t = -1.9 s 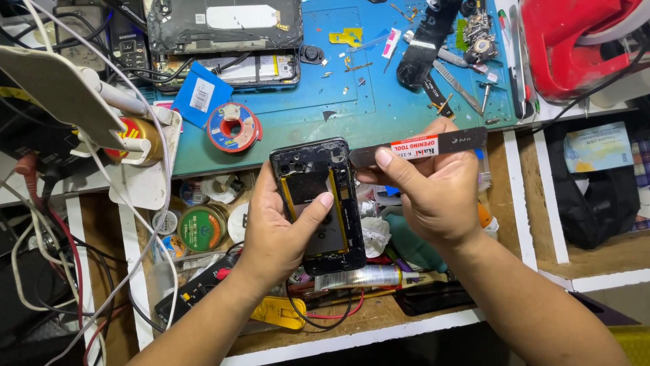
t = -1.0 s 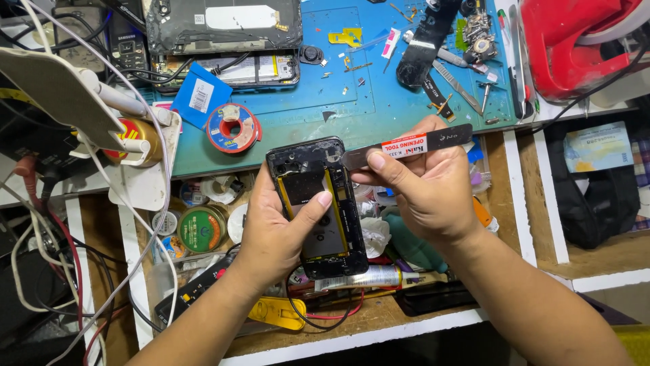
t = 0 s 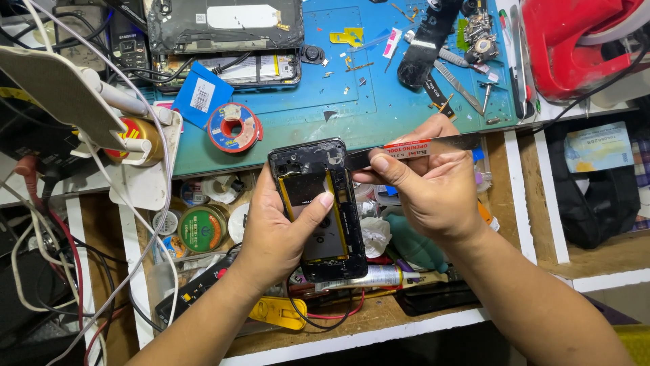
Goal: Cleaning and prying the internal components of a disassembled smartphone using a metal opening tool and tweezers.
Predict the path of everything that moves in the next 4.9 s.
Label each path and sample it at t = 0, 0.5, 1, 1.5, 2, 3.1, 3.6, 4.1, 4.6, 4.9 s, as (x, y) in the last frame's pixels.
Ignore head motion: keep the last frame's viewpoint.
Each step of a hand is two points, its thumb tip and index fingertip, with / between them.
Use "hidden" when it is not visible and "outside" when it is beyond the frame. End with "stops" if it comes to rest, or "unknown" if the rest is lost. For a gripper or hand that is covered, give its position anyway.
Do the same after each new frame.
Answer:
flat metal opening tool with red label: (413, 149) (410, 152) (420, 156) (420, 161) (422, 157) (415, 140) (415, 137) (419, 133) (424, 154) (420, 158)
left hand: (327, 195)/(309, 155) (327, 197)/(307, 157) (332, 199)/(310, 157) (333, 200)/(307, 158) (333, 204)/(308, 157) (338, 203)/(320, 159) (336, 201)/(321, 159) (342, 211)/(320, 151) (347, 218)/(318, 139) (343, 216)/(316, 141)
right hand: (377, 159)/(388, 157) (374, 162)/(384, 170) (379, 163)/(413, 158) (379, 160)/(411, 165) (380, 160)/(412, 161) (378, 150)/(386, 154) (379, 151)/(374, 156) (385, 150)/(394, 140) (407, 176)/(382, 165) (376, 163)/(368, 160)

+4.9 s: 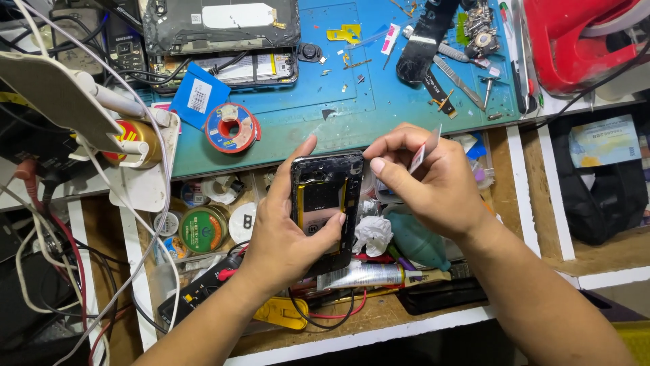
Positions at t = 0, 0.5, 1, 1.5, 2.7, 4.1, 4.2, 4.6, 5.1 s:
black smartphone with exposed battery: (326, 213) (327, 211) (330, 212) (331, 212) (334, 219) (344, 215) stops
flat metal opening tool with red label: (419, 156) (422, 156) (429, 150) (429, 149) (383, 233) (413, 177) (415, 177) (410, 174) (427, 159)
left hand: (343, 215)/(314, 139) (344, 214)/(313, 137) (345, 215)/(296, 136) (346, 217)/(304, 146) (337, 218)/(301, 134) (341, 231)/(352, 177) (344, 229)/(350, 175) (349, 234)/(359, 177) (343, 230)/(352, 173)
right hand: (375, 161)/(367, 158) (361, 179)/(371, 164) (368, 167)/(375, 161) (368, 169)/(373, 158) (346, 191)/(344, 172) (392, 169)/(370, 170) (394, 168)/(370, 170) (399, 161)/(385, 178) (400, 168)/(390, 184)

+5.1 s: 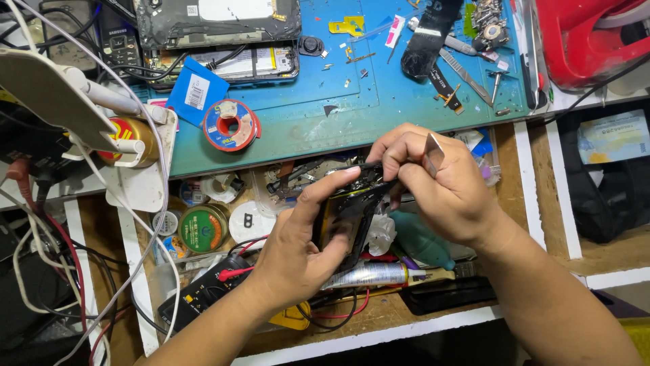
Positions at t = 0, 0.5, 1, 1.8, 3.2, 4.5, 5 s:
black smartphone with exposed battery: (348, 219) (340, 212) (331, 211) stops
flat metal opening tool with red label: (432, 158) (454, 161) (474, 182) (476, 194) stops
left hand: (345, 231)/(353, 172) (346, 224)/(296, 140) (340, 221)/(273, 131) (348, 216)/(267, 128) stops
right hand: (403, 166)/(393, 183) (407, 164)/(400, 189) (413, 177)/(393, 196) (411, 183)/(394, 204) (410, 187)/(393, 206) stops

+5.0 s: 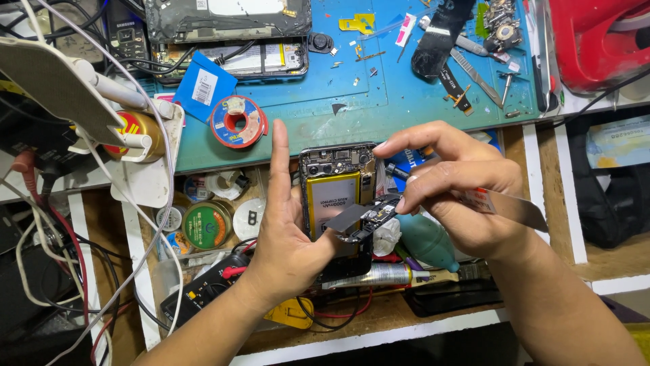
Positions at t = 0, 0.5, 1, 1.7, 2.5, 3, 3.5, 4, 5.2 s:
black smartphone with exposed battery: (337, 210) (338, 211) (326, 199) (301, 135) (326, 168) (332, 172) (333, 176) (323, 173) (327, 178)
flat metal opening tool with red label: (490, 202) (485, 195) (485, 164) (461, 137) (444, 157) (445, 150) (437, 139) (438, 153) (431, 149)
left hand: (356, 219)/(274, 127) (353, 216)/(277, 126) (330, 198)/(273, 125) (316, 151)/(284, 109) (347, 188)/(313, 141) (353, 192)/(326, 143) (351, 194)/(329, 148) (343, 191)/(311, 145) (347, 196)/(314, 148)
right hand: (419, 191)/(402, 210) (413, 182)/(398, 196) (428, 147)/(399, 125) (417, 137)/(434, 117) (400, 153)/(429, 147) (401, 150)/(427, 142) (403, 147)/(415, 135) (397, 156)/(418, 149) (395, 157)/(415, 144)

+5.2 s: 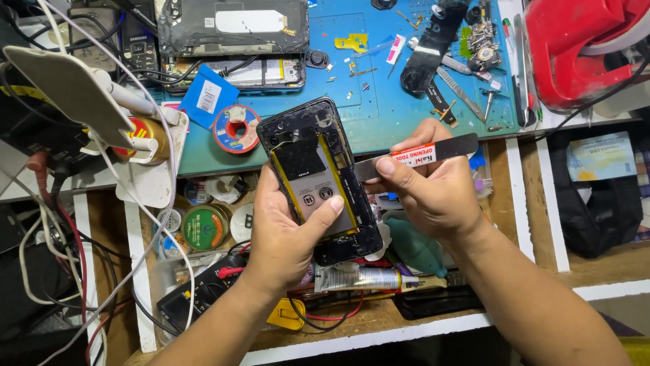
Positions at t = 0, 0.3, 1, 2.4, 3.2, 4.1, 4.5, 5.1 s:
black smartphone with exposed battery: (319, 182) (317, 182) (312, 180) (283, 169) (280, 169) (271, 163) (272, 164) (274, 156)
flat metal opening tool with red label: (416, 157) (414, 157) (412, 163) (409, 173) (411, 169) (390, 185) (392, 182) (406, 169)
left hand: (337, 198)/(308, 153) (336, 196)/(305, 149) (337, 195)/(300, 146) (314, 184)/(266, 141) (311, 186)/(259, 148) (307, 184)/(245, 149) (312, 180)/(253, 144) (314, 186)/(255, 138)
right hand: (383, 164)/(402, 152) (384, 165)/(399, 153) (379, 174)/(395, 163) (370, 185)/(393, 172) (376, 180)/(386, 167) (347, 208)/(351, 207) (349, 204)/(353, 203) (357, 189)/(360, 187)

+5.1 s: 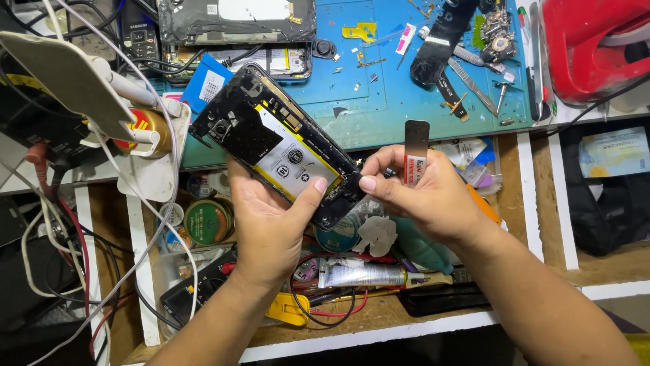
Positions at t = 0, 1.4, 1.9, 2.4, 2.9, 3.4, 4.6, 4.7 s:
black smartphone with exposed battery: (279, 148) (243, 149) (247, 157) (252, 162) (261, 186) (254, 159) (242, 173) (240, 176)
flat metal opening tool with red label: (415, 163) (418, 152) (427, 161) (429, 161) (412, 193) (421, 157) (368, 221) (363, 221)
left hand: (320, 180)/(260, 129) (293, 167)/(264, 126) (302, 172)/(281, 135) (308, 173)/(294, 136) (314, 182)/(331, 167) (295, 174)/(290, 139) (297, 175)/(211, 125) (299, 175)/(236, 128)
right hand: (364, 183)/(367, 181) (392, 156)/(393, 141) (393, 161)/(419, 163) (396, 162)/(428, 162) (380, 173)/(402, 190) (389, 161)/(419, 154) (374, 236)/(367, 218) (372, 234)/(364, 218)

